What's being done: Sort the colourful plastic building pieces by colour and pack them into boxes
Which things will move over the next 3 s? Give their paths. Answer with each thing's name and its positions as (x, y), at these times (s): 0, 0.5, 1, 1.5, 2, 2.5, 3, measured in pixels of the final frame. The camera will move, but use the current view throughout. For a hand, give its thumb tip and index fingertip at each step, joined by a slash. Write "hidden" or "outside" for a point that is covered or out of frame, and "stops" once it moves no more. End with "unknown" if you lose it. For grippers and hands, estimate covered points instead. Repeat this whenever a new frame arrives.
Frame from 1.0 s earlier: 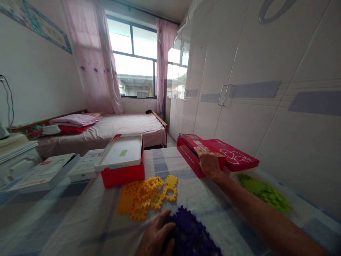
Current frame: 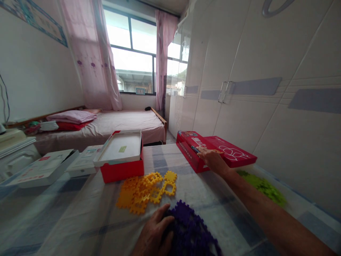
red printed carton: (196, 149) (196, 148) (199, 150) (199, 150) (199, 150) (200, 150) (202, 152)
left hand: (169, 231)/(175, 219) (170, 231)/(175, 220) (168, 223)/(175, 213) (178, 188)/(178, 180) (200, 164)/(201, 151) (200, 152)/(193, 146) (202, 158)/(195, 149)
right hand: (199, 153)/(196, 148) (196, 157)/(195, 150) (199, 186)/(196, 175) (233, 168)/(235, 159) (223, 167)/(230, 157) (222, 153)/(224, 147) (226, 155)/(227, 150)

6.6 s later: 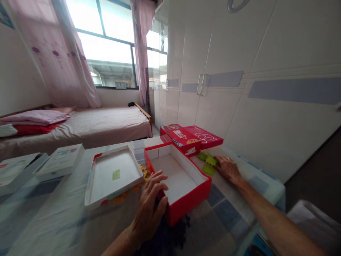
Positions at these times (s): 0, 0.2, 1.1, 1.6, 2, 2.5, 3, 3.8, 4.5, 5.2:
bunch of green building pieces: (212, 161) (210, 163) (169, 187) stops
bunch of green building pieces: hidden hidden (209, 167) (208, 161) (215, 157) (169, 170) stops
bunch of green building pieces: hidden hidden hidden hidden hidden (233, 175) (227, 172) (214, 165) (210, 172) (187, 163)
left hand: (163, 195)/(168, 192) (159, 199)/(165, 192) (157, 199)/(166, 187) (156, 199)/(166, 188) (158, 198)/(166, 186) stops
right hand: (216, 164)/(214, 159) (218, 165)/(214, 161) (202, 147)/(201, 144) (205, 163)/(207, 158) (211, 151)/(215, 153) (200, 149)/(200, 147) (224, 170)/(223, 166) (214, 163)/(214, 165) (209, 175)/(208, 168) (192, 150)/(188, 142)

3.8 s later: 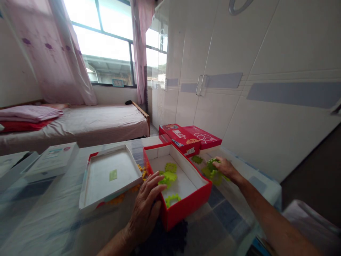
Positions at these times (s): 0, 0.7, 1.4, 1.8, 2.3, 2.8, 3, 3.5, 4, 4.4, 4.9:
red box base with white interior: (176, 181) (176, 180) (175, 182) (176, 182) (175, 181) (176, 181) (176, 182) (176, 181) (174, 182) (175, 185) (245, 202)
bunch of green building pieces: (213, 165) (209, 172) (188, 163) (181, 185) (181, 185) (181, 185) (181, 185) (181, 185) (181, 185) (181, 185) hidden
bunch of green building pieces: hidden (196, 159) (197, 159) (197, 159) (213, 182) (227, 173) (227, 175) (218, 159) (175, 191) stops
left hand: (156, 198)/(166, 189) (157, 198)/(167, 189) (156, 197)/(166, 188) (156, 197)/(166, 189) (156, 198)/(166, 189) (156, 198)/(166, 189) (156, 198)/(166, 189) (156, 198)/(167, 189) (158, 200)/(167, 187) (154, 199)/(157, 180) (153, 196)/(156, 177)
right hand: (212, 163)/(212, 165) (208, 175)/(207, 168) (193, 149)/(188, 142) (196, 161)/(197, 156) (208, 186)/(206, 174) (223, 177)/(225, 169) (226, 178)/(225, 170) (213, 162)/(209, 157) (176, 220)/(176, 194) (178, 223)/(186, 205) outside/(307, 248)

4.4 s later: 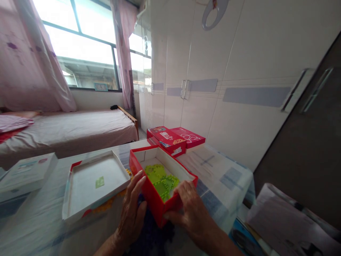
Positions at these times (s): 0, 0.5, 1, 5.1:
red box base with white interior: (163, 181) (222, 187) (226, 166) (187, 156)
left hand: (143, 197)/(145, 178) (142, 195)/(144, 176) (144, 194)/(147, 176) (124, 171)/(125, 167)
right hand: (166, 215)/(173, 197) (258, 229)/(262, 212) (241, 184)/(245, 182) unknown

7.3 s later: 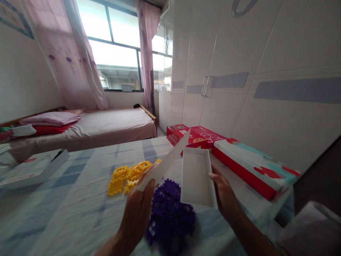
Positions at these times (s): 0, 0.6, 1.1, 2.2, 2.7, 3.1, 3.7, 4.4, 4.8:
small white box tray: (198, 177) (217, 173) (199, 173) hidden (149, 178) stops
small flat white lid: hidden (141, 169) (159, 160) stops
bunch of purple building pieces: (168, 195) (168, 195) (168, 195) (173, 191) (172, 176) (144, 182) stops
bunch of purple building pieces: hidden hidden hidden hidden (181, 194) (181, 194) (180, 181) (143, 189) (143, 189)
right hand: (209, 171)/(203, 162) (219, 162)/(213, 161) (203, 161)/(197, 156) (175, 201)/(172, 193) (174, 163)/(176, 169) (161, 170)/(162, 162) (178, 188)/(178, 171) (161, 166)/(159, 162) (196, 227)/(188, 204)

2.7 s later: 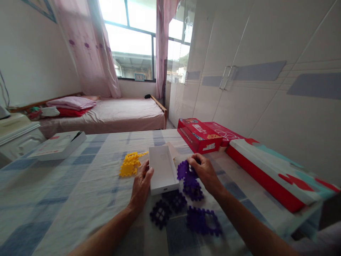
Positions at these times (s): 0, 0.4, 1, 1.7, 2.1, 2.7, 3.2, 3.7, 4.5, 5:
small white box tray: (163, 169) (163, 169) (163, 170) (163, 169) (164, 168) (162, 168) (164, 168) (165, 170) (156, 164) (163, 171)
bunch of purple building pieces: (186, 171) (158, 173) stops
bunch of purple building pieces: (193, 189) (193, 189) (194, 176) (157, 180) stops
purple frame building piece: (210, 222) (210, 222) (210, 222) (210, 222) (210, 221) (202, 190) (164, 169) (164, 169) (164, 169) hidden
bunch of purple building pieces: (176, 201) (176, 201) (176, 201) (176, 201) (176, 201) (176, 201) (176, 201) (181, 200) (172, 193) (173, 158)
purple square building piece: (196, 219) (196, 219) (196, 219) (196, 219) (196, 219) (196, 219) (194, 219) (185, 204) (184, 210) (184, 214)
left hand: (154, 167)/(155, 159) (153, 167)/(155, 159) (152, 166)/(153, 159) (152, 167)/(154, 160) (152, 167)/(154, 160) (152, 167)/(153, 160) (152, 167)/(153, 160) (153, 169)/(149, 158) (145, 166)/(143, 156) (152, 170)/(150, 160)
right hand: (188, 158)/(189, 164) (173, 162)/(174, 154) (189, 183)/(190, 165) (173, 158)/(171, 154) (207, 226)/(199, 200) (198, 184)/(198, 184) (190, 208)/(188, 190) (182, 203)/(182, 188) (168, 198)/(172, 183) (166, 162)/(173, 149)

